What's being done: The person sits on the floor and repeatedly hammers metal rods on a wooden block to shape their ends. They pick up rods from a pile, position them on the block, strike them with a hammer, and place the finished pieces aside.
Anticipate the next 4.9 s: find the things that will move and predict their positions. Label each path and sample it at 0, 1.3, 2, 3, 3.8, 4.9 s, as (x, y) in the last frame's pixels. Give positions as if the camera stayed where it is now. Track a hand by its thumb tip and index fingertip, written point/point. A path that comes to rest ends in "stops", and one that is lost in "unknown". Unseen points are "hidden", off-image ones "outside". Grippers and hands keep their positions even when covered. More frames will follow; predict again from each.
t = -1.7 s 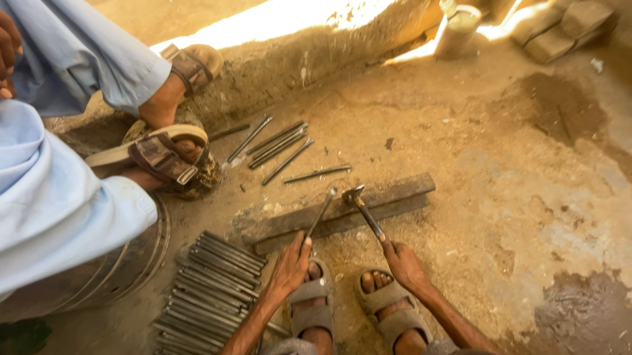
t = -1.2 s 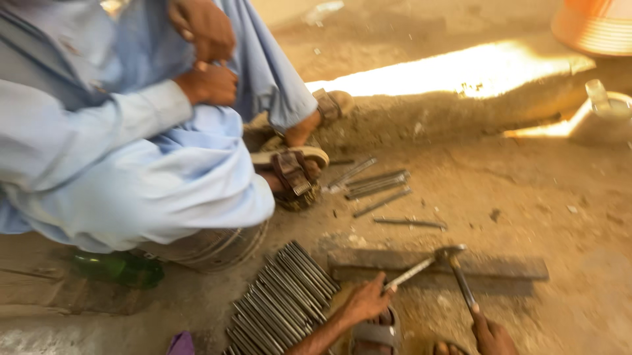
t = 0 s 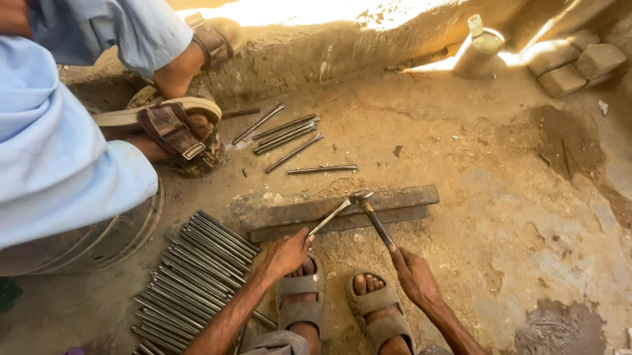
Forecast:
hammer: (376, 223) (377, 219) (391, 225) (369, 232) (387, 231) (389, 232)
metal rod: (329, 218) (328, 218) (324, 218) (327, 220) (302, 179) (291, 165)
left hand: (309, 241)/(306, 233) (304, 239)/(305, 236) (301, 237)/(300, 231) (298, 246)/(303, 226) (293, 205)/(285, 199) (201, 268)/(203, 245)
right hand: (394, 250)/(395, 269) (391, 245)/(392, 267) (407, 252)/(406, 276) (384, 254)/(384, 271) (400, 253)/(402, 280) (401, 253)/(402, 281)

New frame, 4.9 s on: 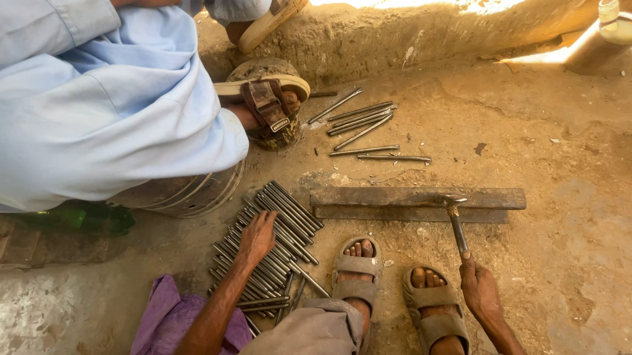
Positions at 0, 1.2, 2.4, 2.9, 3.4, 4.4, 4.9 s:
hammer: (458, 231) (458, 229) (455, 216) (564, 167) (521, 162) (460, 215) (457, 231)
metal rod: hidden (330, 214) (389, 203) stops
left hand: (270, 231)/(274, 212) (313, 223)/(311, 211) (366, 215)/(357, 213) (368, 217)/(357, 216) (357, 215)/(355, 215) (362, 213)/(359, 208) (372, 216)/(362, 212)
right hand: (469, 254)/(464, 283) (469, 253)/(463, 284) (470, 245)/(466, 267) (535, 230)/(507, 241) (510, 220)/(488, 239) (467, 245)/(469, 268) (472, 260)/(467, 279)

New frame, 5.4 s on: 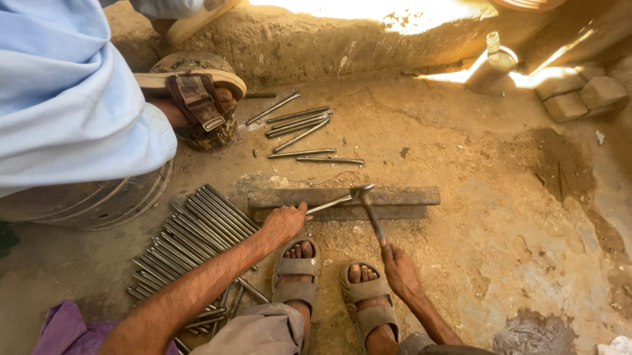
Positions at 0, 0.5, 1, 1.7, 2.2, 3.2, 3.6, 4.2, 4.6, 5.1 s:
hammer: (372, 217) (485, 190) (431, 192) (388, 213) (379, 218) (528, 125) (566, 97) (405, 207) (373, 219) (374, 212)
left hand: (303, 217)/(296, 214) (305, 217)/(296, 216) (300, 217)/(297, 214) (300, 213)/(293, 213) (305, 215)/(299, 212) (309, 219)/(299, 217) (316, 220)/(302, 217) (310, 218)/(304, 207) (304, 217)/(295, 219) (308, 210)/(294, 209)
right hand: (386, 241)/(382, 261) (446, 231)/(423, 239) (423, 241)/(409, 256) (399, 229)/(398, 247) (392, 233)/(391, 247) (514, 174)/(469, 193) (613, 94)/(524, 118) (409, 240)/(397, 255) (388, 248)/(382, 266) (392, 236)/(388, 259)

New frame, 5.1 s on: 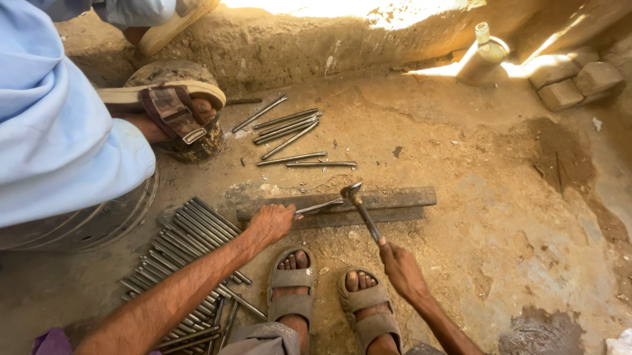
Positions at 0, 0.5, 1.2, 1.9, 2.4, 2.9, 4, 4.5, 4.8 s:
hammer: (365, 216) (368, 220) (363, 225) (360, 219) (362, 219) (350, 223) (360, 228) (360, 230) (376, 200)
metal rod: (315, 207) (315, 207) (312, 210) (296, 256) (309, 224) (306, 216) (311, 218) stops
left hand: (299, 217)/(284, 216) (297, 218)/(282, 219) (289, 226)/(283, 232) (289, 264)/(278, 261) (290, 239)/(281, 232) (293, 227)/(278, 228) (294, 228)/(284, 229) (295, 232)/(286, 232) (292, 235)/(285, 237)
right hand: (384, 240)/(382, 263) (392, 239)/(389, 242) (375, 246)/(378, 260) (373, 241)/(376, 265) (375, 243)/(374, 265) (364, 244)/(368, 267) (375, 246)/(378, 259) (375, 253)/(376, 272) (395, 241)/(385, 257)

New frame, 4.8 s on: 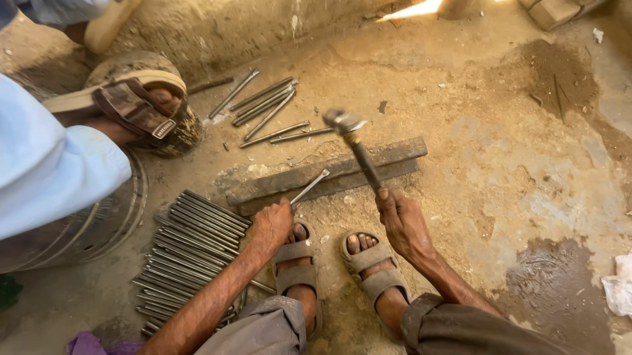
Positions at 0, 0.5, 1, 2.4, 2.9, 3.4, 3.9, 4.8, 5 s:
hammer: (361, 158) (358, 189) (365, 189) (349, 185) (355, 187) (345, 183) (351, 180) (341, 184) (343, 193)
metal rod: (307, 188) (307, 186) (293, 229) (305, 191) (302, 190) (298, 189) (300, 186) (306, 184) (301, 189)
left hand: (288, 208)/(281, 211) (294, 206)/(284, 211) (290, 242)/(293, 238) (290, 214)/(285, 213) (292, 211)/(284, 213) (287, 208)/(280, 207) (283, 204)/(278, 203) (280, 212)/(281, 203) (280, 210)/(281, 200)
right hand: (386, 196)/(380, 213) (377, 211)/(381, 228) (379, 208)/(383, 226) (369, 209)/(369, 214) (372, 209)/(379, 220) (360, 199)/(370, 209) (370, 204)/(371, 221) (363, 210)/(364, 224) (362, 214)/(365, 229)

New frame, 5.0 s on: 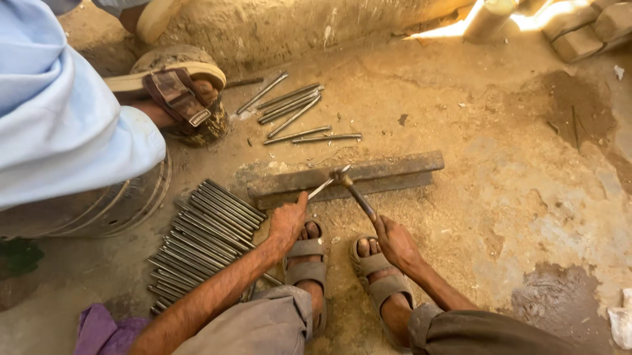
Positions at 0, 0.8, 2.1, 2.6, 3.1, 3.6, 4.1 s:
hammer: (359, 198) (364, 202) (360, 185) (372, 191) (367, 198) (373, 202) (372, 202)
metal rod: (317, 190) (322, 191) (324, 188) (325, 190) (326, 188) (311, 155) (262, 117)
left hand: (295, 208)/(297, 199) (297, 209)/(298, 201) (312, 195)/(302, 214) (311, 198)/(296, 217) (310, 198)/(298, 215) (293, 177)/(290, 175) (231, 183)/(217, 173)
right hand: (376, 219)/(378, 235) (379, 216)/(381, 233) (383, 215)/(380, 227) (387, 221)/(381, 223) (383, 221)/(384, 230) (385, 222)/(385, 246) (385, 222)/(389, 244)

